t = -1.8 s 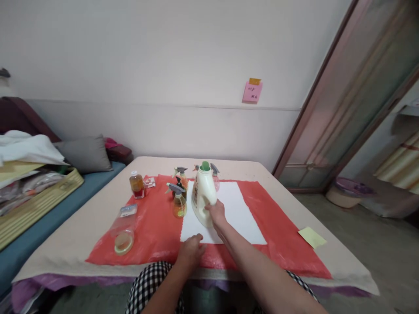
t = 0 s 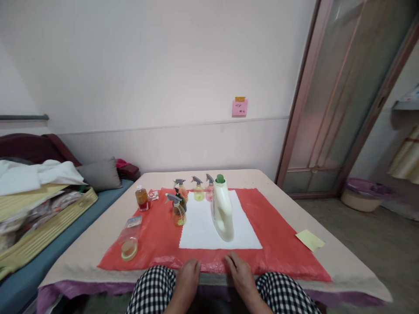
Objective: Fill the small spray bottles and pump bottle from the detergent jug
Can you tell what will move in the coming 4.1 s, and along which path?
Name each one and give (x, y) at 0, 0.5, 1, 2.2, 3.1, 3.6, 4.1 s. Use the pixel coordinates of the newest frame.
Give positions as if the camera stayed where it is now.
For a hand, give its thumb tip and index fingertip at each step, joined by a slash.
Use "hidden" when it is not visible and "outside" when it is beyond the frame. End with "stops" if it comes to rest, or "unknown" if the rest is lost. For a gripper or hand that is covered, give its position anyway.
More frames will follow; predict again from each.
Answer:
pale green detergent jug: (222, 208) (222, 208) (222, 208) (222, 208) (222, 204) (221, 199) (221, 199)
left hand: (197, 261)/(198, 271) (206, 267)/(209, 273) (222, 287)/(224, 287) unknown
right hand: (227, 256)/(226, 263) (223, 260)/(224, 270) (208, 286)/(205, 266) (221, 231)/(223, 259) (221, 215)/(225, 215) (228, 209)/(232, 210) (232, 214)/(236, 207)

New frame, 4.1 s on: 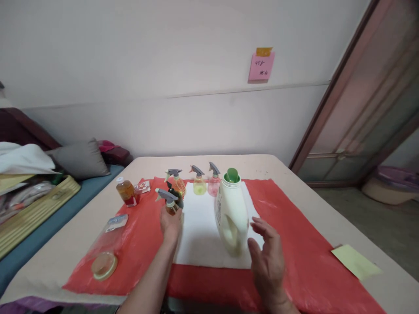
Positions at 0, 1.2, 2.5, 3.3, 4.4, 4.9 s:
pale green detergent jug: (231, 212) (231, 212) (231, 212) (231, 212) (231, 209) (243, 197)
ribbed clear yellow spray bottle: (173, 210) (203, 234) (203, 236) (215, 230) (191, 206) (198, 205)
grey and pale green trigger spray head: (168, 197) (177, 199) (151, 199) (192, 213) hidden hidden
left hand: (180, 206)/(173, 206) (182, 203)/(191, 205) (153, 196)/(165, 198) (201, 215)/(192, 219) (194, 208)/(184, 199) (203, 210)/(192, 196)
right hand: (251, 239)/(256, 225) (209, 263)/(219, 227) (222, 255)/(220, 235) (232, 241)/(220, 231) (213, 224)/(235, 217) (231, 190)/(247, 183)

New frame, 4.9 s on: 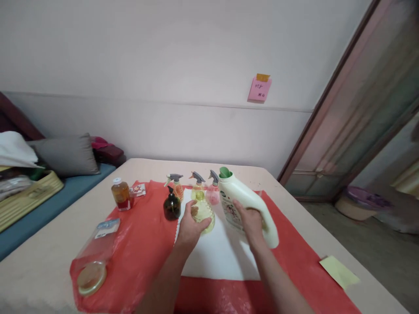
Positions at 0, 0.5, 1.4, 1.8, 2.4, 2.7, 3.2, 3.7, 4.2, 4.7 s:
pale green detergent jug: (245, 207) (281, 209) (304, 214) stops
ribbed clear yellow spray bottle: (202, 212) (218, 218) (223, 223) stops
left hand: (209, 218)/(196, 202) (222, 230)/(215, 212) (223, 235)/(222, 217) (223, 237)/(220, 218) (223, 239)/(222, 218) stops
right hand: (236, 199)/(249, 193) (262, 213)/(277, 188) (277, 224)/(276, 197) (276, 224)/(278, 194) (279, 226)/(275, 196) (277, 225)/(272, 197) (275, 223)/(276, 195) (276, 222)/(276, 195) (275, 222)/(272, 199) (278, 220)/(271, 199)

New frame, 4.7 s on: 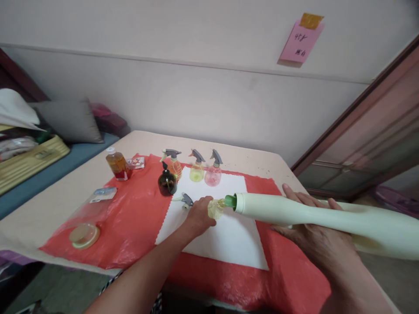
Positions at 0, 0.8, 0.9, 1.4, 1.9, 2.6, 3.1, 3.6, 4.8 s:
pale green detergent jug: (319, 218) (319, 219) (319, 219) (320, 219) (320, 219) (320, 219) (320, 219) (293, 205) (243, 188)
ribbed clear yellow spray bottle: (215, 208) (215, 209) (215, 209) (215, 209) (215, 209) (214, 209) (214, 209) (209, 200) (161, 179)
left hand: (213, 223)/(213, 201) (212, 224)/(214, 202) (212, 224)/(214, 202) (212, 224)/(213, 202) (211, 224)/(212, 202) (212, 224)/(212, 201) (212, 224)/(213, 201) (213, 212)/(210, 190) (168, 185)/(159, 171)
right hand: (279, 216)/(276, 190) (278, 215)/(280, 189) (275, 217)/(277, 191) (279, 217)/(281, 191) (276, 218)/(284, 190) (276, 218)/(279, 190) (275, 219)/(277, 192) (277, 206)/(307, 182) (186, 206)/(193, 207)

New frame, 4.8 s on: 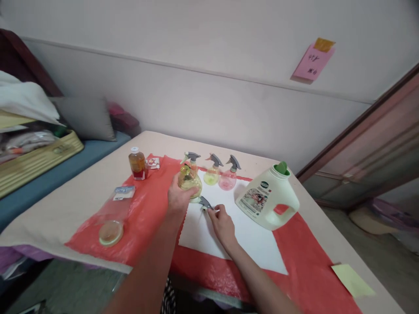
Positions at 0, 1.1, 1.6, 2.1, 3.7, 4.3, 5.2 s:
ribbed clear yellow spray bottle: (190, 181) (228, 203) (235, 209) (239, 208) (267, 221) (285, 223) (286, 222)
grey and pale green trigger spray head: (206, 205) (334, 197) (382, 208) (292, 205) hidden (349, 198) (351, 206)
left hand: (198, 187)/(186, 173) (230, 215)/(228, 195) (234, 222)/(231, 199) (239, 220)/(239, 199) (253, 208)/(264, 223) (276, 228)/(260, 212) (277, 226)/(274, 224)
right hand: (209, 208)/(214, 210) (303, 194)/(316, 184) (333, 202)/(355, 191) (274, 206)/(288, 188) unknown

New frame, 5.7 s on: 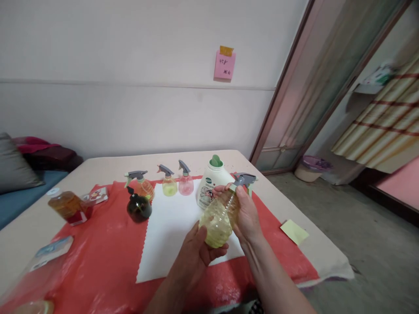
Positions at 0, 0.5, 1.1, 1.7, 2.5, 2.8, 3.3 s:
ribbed clear yellow spray bottle: (219, 219) (209, 215) (251, 180) (229, 172) stops
grey and pale green trigger spray head: (244, 181) (236, 178) (261, 164) (229, 163) stops
dark green pump bottle: (139, 208) (139, 208) (139, 208) (139, 208) (137, 203) (138, 201) (160, 207)
left hand: (206, 223)/(216, 221) (214, 233)/(193, 207) (205, 220)/(191, 207) (202, 219)/(192, 207) (141, 204)/(125, 200) (145, 198)/(130, 194) (146, 194)/(143, 191)
right hand: (238, 186)/(230, 188) (227, 187)/(220, 184) (255, 168)/(258, 168) (231, 166)/(232, 166) (213, 194)/(214, 189) (195, 210)/(195, 208) (193, 208)/(186, 212)

